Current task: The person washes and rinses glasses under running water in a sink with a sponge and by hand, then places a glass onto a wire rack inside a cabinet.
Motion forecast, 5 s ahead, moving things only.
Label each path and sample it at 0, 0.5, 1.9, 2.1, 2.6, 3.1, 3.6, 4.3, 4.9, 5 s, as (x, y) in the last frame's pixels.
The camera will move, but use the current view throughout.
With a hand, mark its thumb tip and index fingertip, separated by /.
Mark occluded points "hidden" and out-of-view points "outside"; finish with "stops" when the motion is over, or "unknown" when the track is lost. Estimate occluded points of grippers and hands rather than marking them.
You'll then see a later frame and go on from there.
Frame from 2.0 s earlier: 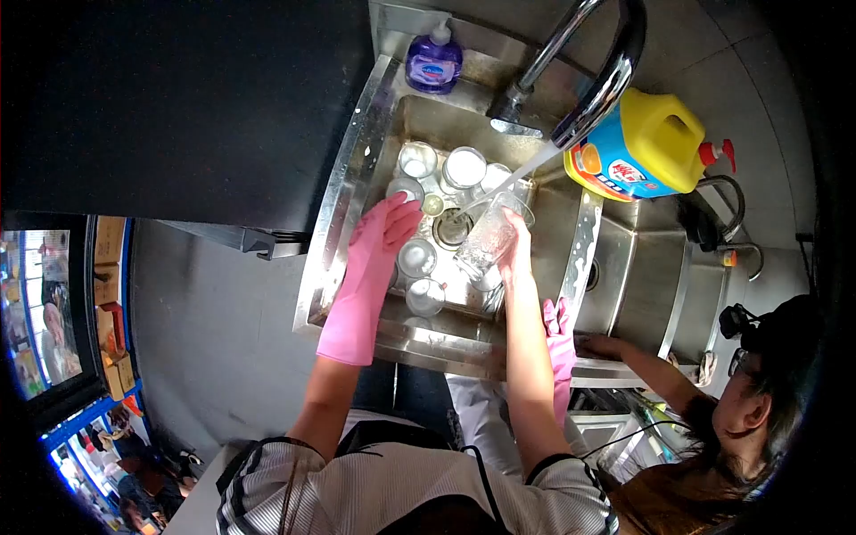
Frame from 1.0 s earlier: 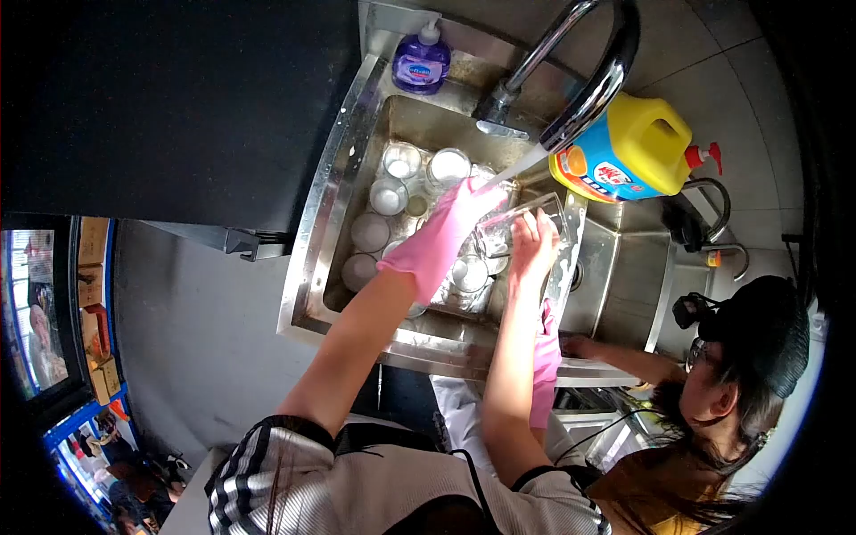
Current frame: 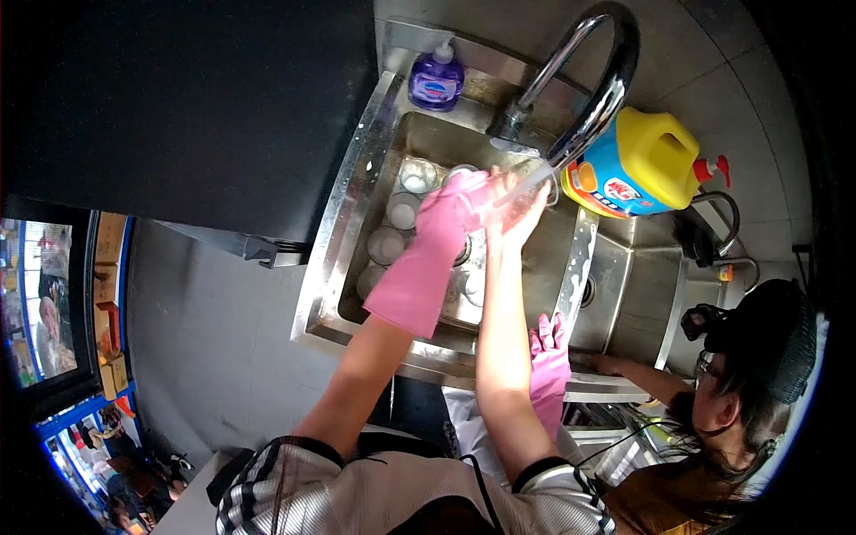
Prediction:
tall clear drinking glass: (515, 195) (506, 202) (495, 222) (492, 229) (507, 249) (541, 237) (514, 275) (514, 265) (507, 194) (493, 208)
left hand: (455, 177)/(469, 178) (377, 210)/(395, 205) (363, 229)/(382, 226) (371, 229)/(389, 227) (363, 236)/(380, 234) (365, 242)/(381, 240) (477, 317)/(471, 266) (406, 257)/(430, 251) (379, 256)/(396, 250) (389, 251)/(405, 246)
right hand: (548, 185)/(520, 172) (548, 199)/(508, 166) (484, 218)/(514, 190) (514, 213)/(495, 197) (541, 232)/(505, 221) (591, 221)/(544, 201) (540, 271)/(529, 252) (555, 240)/(517, 230) (539, 180)/(534, 166) (524, 183)/(502, 172)

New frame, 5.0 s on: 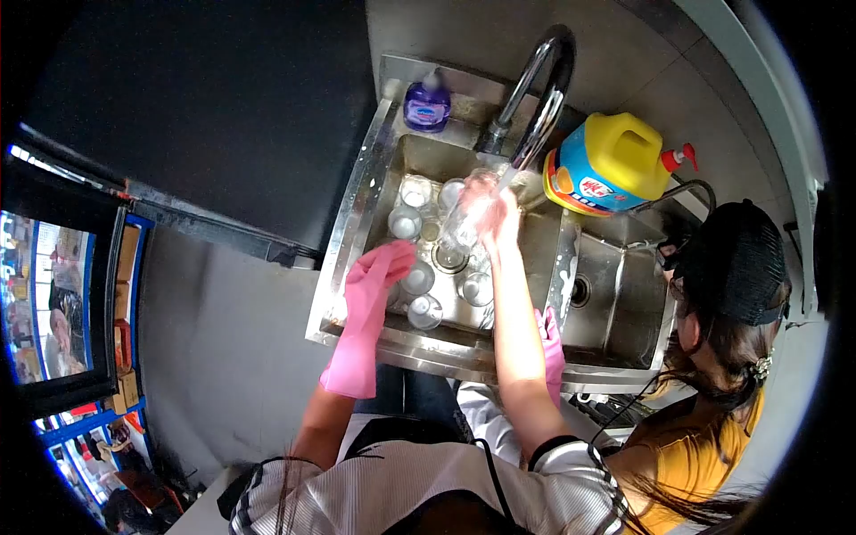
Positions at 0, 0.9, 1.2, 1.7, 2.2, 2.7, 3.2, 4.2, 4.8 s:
tall clear drinking glass: (477, 210) (507, 182) (515, 185) (487, 252) (471, 261) (481, 264) (487, 265) (539, 286) (526, 169)
left hand: (391, 247)/(405, 243) (374, 258)/(387, 253) (374, 260)/(388, 255) (375, 263)/(390, 259) (380, 272)/(393, 268) (380, 265)/(395, 255) (357, 284)/(375, 276) (363, 269)/(383, 263) (362, 269)/(377, 266)
right hand: (502, 186)/(484, 179) (512, 177)/(510, 156) (520, 172)/(520, 160) (512, 234)/(483, 228) (502, 229)/(471, 236) (513, 233)/(466, 244) (518, 254)/(470, 231) (583, 301)/(500, 222) (527, 169)/(532, 151)

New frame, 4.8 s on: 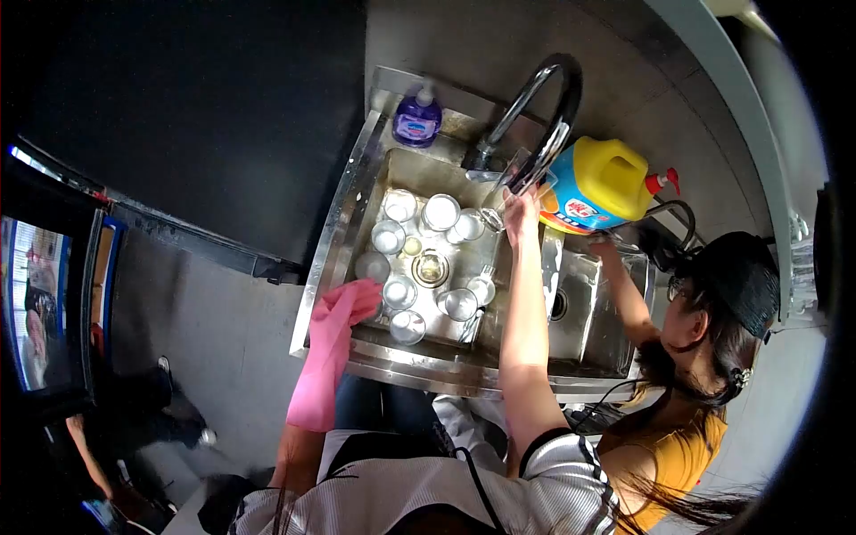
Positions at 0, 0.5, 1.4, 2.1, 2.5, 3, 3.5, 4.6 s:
tall clear drinking glass: (516, 189) (506, 193) (456, 194) (446, 218) (474, 224) (498, 215) (462, 227) (452, 233)
left hand: (354, 286)/(369, 282) (355, 280)/(372, 276) (440, 208)/(445, 189) (465, 202)/(468, 191) unknown
right hand: (519, 189)/(522, 171) (513, 189)/(519, 178) (436, 211)/(479, 182) (476, 191)/(482, 182) (493, 215)/(487, 205) (502, 204)/(502, 209) (488, 201)/(480, 198) (478, 197)/(479, 200)

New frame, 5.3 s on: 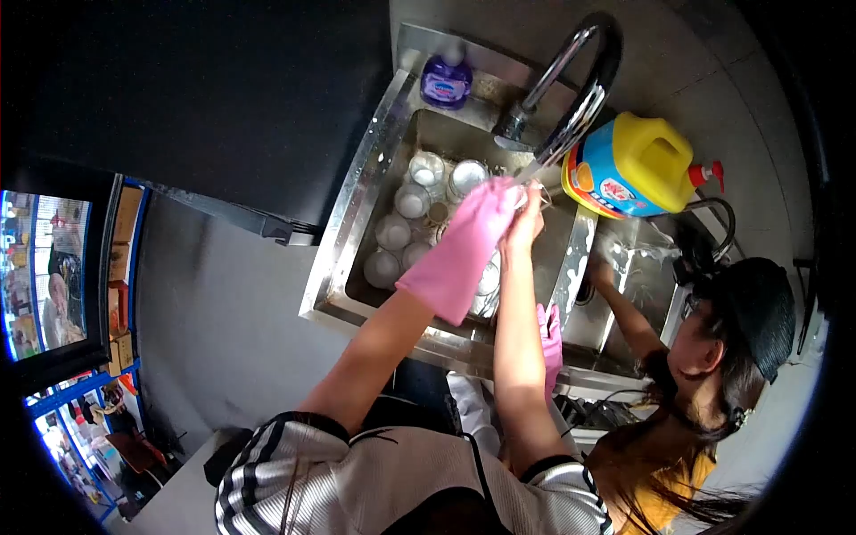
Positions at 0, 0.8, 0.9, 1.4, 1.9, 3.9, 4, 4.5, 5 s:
tall clear drinking glass: (516, 211) (467, 205) (461, 206) (483, 207) (479, 205) (483, 199) (463, 200) (427, 204) (469, 233)
left hand: (512, 207)/(507, 186) (472, 230)/(471, 179) (461, 237)/(454, 186) (473, 224)/(475, 181) (476, 218)/(480, 173) (494, 218)/(502, 203) (468, 210)/(481, 199) (424, 213)/(449, 203) (469, 253)/(463, 230)
right hand: (533, 184)/(523, 186) (480, 201)/(466, 203) (461, 196)/(457, 206) (482, 169)/(457, 205) (472, 202)/(455, 206) (554, 180)/(523, 165) (555, 185)/(525, 166) (485, 140)/(481, 146) (475, 223)/(466, 213)

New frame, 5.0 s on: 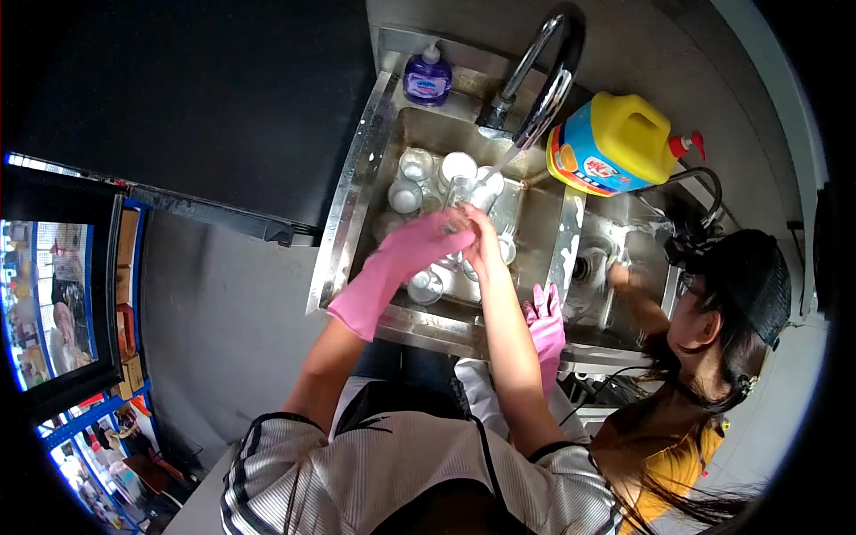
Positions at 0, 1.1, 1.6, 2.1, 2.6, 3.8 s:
tall clear drinking glass: (461, 221) (486, 180) (478, 228) (479, 236) (495, 238) (518, 266)
left hand: (463, 238)/(456, 219) (379, 215)/(392, 211) (372, 225)/(385, 219) (373, 232)/(386, 228) (373, 242)/(387, 236) (376, 249)/(388, 240)
right hand: (466, 210)/(457, 202) (507, 164)/(486, 157) (505, 213)/(474, 207) (513, 221)/(479, 211) (505, 237)/(500, 212) (461, 314)/(537, 209)

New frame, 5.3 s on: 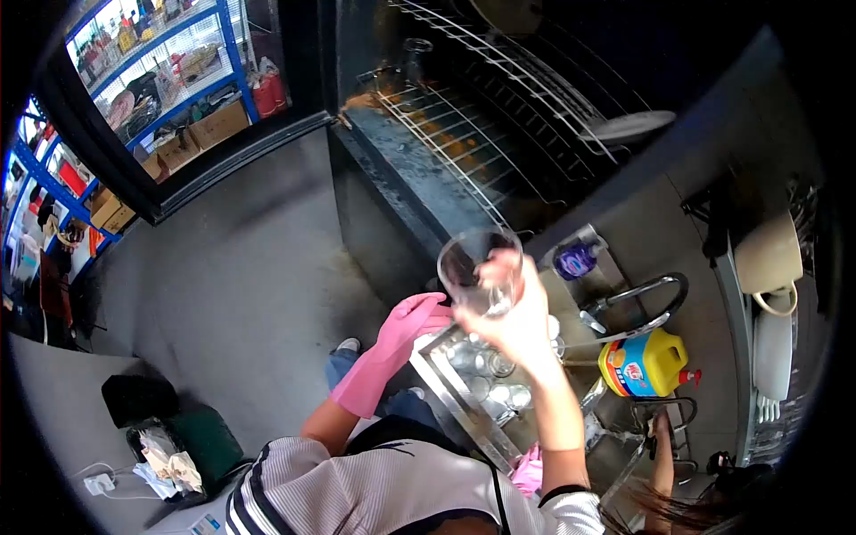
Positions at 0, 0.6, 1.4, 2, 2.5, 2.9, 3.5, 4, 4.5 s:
tall clear drinking glass: (480, 273) (451, 78) (453, 53) (434, 93) (439, 99) (440, 98) (454, 78) (451, 59) (444, 55)
small clear glass: (416, 62) (416, 62) (416, 62) (405, 53) (409, 55) (407, 53) (418, 63) (419, 64) (430, 73)
left hand: (433, 299)/(444, 297) (281, 228)/(295, 230) (281, 231)/(292, 234) (399, 58)/(377, 52) (411, 57)/(379, 51) (412, 51)/(384, 48) (415, 68)/(389, 52) (414, 67)/(408, 53) (424, 76)/(420, 66)
right hand: (460, 313)/(498, 256) (430, 64)/(440, 52) (432, 54)/(437, 33) (421, 105)/(452, 80) (426, 117)/(452, 91) (436, 109)/(449, 90) (447, 100)/(474, 72) (436, 55)/(437, 35) (422, 54)/(432, 36)

